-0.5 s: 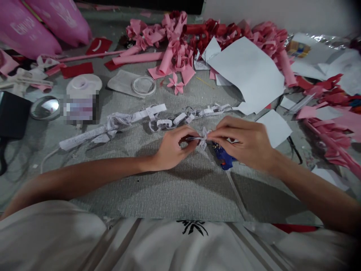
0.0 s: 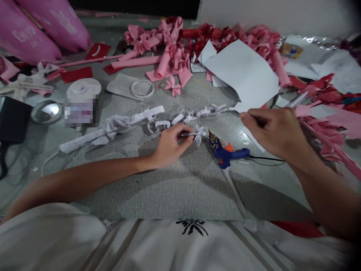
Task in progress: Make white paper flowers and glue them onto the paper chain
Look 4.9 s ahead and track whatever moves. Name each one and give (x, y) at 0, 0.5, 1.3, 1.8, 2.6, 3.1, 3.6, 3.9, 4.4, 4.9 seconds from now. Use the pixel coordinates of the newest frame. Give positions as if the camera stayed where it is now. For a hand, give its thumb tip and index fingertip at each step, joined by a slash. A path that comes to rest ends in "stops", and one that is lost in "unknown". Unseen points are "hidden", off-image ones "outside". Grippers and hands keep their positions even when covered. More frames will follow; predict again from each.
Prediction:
white paper flower: (199, 135) (198, 134) (198, 133) (200, 134) (200, 141) (205, 145) (194, 130) (193, 131) (198, 135) (197, 142)
blue hot glue gun: (224, 153) (224, 153) (224, 153) (224, 153) (224, 153) (225, 155) (269, 136) (305, 121) (226, 142) (221, 141)
left hand: (193, 137)/(194, 135) (193, 137)/(194, 134) (192, 136)/(193, 133) (194, 136)/(196, 133) (195, 140)/(195, 137) (203, 150)/(202, 143) (189, 135)/(193, 123) (191, 132)/(191, 127) (202, 145)/(200, 129) (205, 157)/(202, 134)
right hand: (242, 116)/(253, 130) (239, 116)/(246, 121) (240, 122)/(238, 128) (247, 121)/(246, 113) (220, 146)/(215, 133) (226, 152)/(219, 140) unknown

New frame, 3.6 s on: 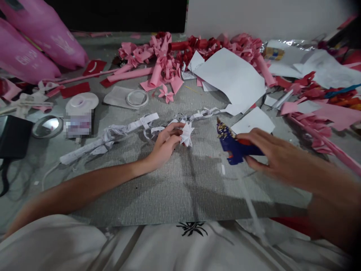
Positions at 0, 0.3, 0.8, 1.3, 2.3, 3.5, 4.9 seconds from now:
white paper flower: (187, 134) (186, 134) (191, 138) (191, 145) (188, 135) (189, 135) (190, 138)
blue hot glue gun: (253, 135) (284, 118) (220, 143) (213, 142) (213, 142) (231, 145) (228, 148)
left hand: (182, 138)/(185, 128) (185, 136)/(184, 131) (195, 148)/(193, 132) (199, 159)/(195, 137) (187, 141)/(189, 130) (194, 144)/(193, 132) (196, 145)/(189, 136)

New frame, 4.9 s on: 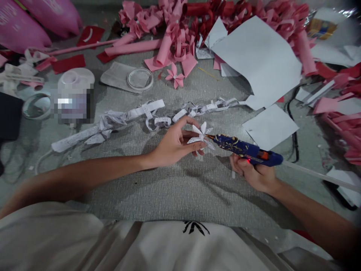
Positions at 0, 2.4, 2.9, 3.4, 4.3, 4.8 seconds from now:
blue hot glue gun: (247, 151) (242, 149) (243, 149) (247, 147) (239, 154) (240, 153)
right hand: (235, 159)/(236, 169) (229, 159)/(224, 159) (230, 159)/(232, 169) (234, 156)/(230, 161) (227, 163)/(230, 163) (228, 160)/(236, 169)

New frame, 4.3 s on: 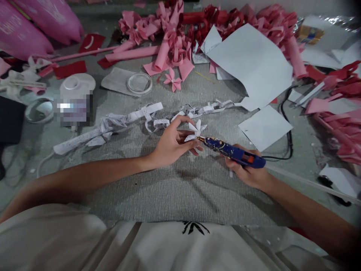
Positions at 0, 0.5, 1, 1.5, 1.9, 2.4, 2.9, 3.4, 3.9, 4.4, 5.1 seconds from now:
right hand: (224, 162)/(227, 163) (225, 160)/(233, 168) (225, 159)/(232, 167) (227, 158)/(226, 161) (228, 157)/(223, 159) (227, 159)/(226, 162) (227, 156)/(228, 161) (226, 160)/(228, 162) (225, 160)/(229, 164) (226, 158)/(222, 159) (227, 162)/(228, 164)

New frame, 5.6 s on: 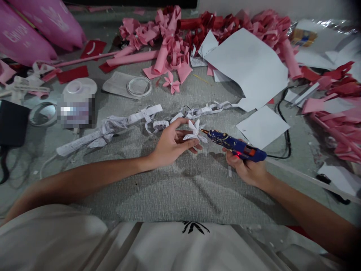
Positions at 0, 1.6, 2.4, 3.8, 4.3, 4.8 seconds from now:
white paper flower: (195, 132) (194, 132) (195, 131) (195, 132) (201, 137) (217, 151)
blue hot glue gun: (236, 146) (238, 151) (230, 153) (251, 159) (226, 141) (221, 129)
left hand: (202, 141)/(194, 128) (202, 140)/(195, 129) (203, 142)/(196, 129) (202, 140)/(195, 129) (207, 148)/(198, 135) (229, 165)/(215, 154)
right hand: (227, 155)/(222, 155) (227, 161)/(226, 161) (223, 164)/(224, 161) (227, 162)/(230, 154) (236, 152)/(232, 133) (223, 164)/(231, 156)

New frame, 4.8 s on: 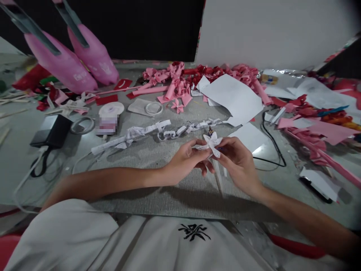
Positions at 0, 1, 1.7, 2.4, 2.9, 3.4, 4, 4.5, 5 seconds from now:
white paper flower: (210, 145) (212, 145) (215, 145) (214, 146) (215, 148) (225, 137) (222, 140) stops
left hand: (216, 148)/(210, 148) (217, 151)/(212, 157) (222, 150)/(214, 157) (220, 155)/(211, 160) (221, 157)/(212, 162) (209, 158)/(206, 158) (202, 153)/(196, 160) (201, 163)/(196, 168) (199, 164)/(195, 167)
right hand: (215, 154)/(220, 149) (215, 151)/(214, 145) (218, 146)/(217, 141) (218, 149)/(217, 144) (218, 148)/(219, 146) (227, 135)/(229, 134) (225, 139)/(228, 137) (224, 141)/(226, 139) (223, 141)/(224, 140)

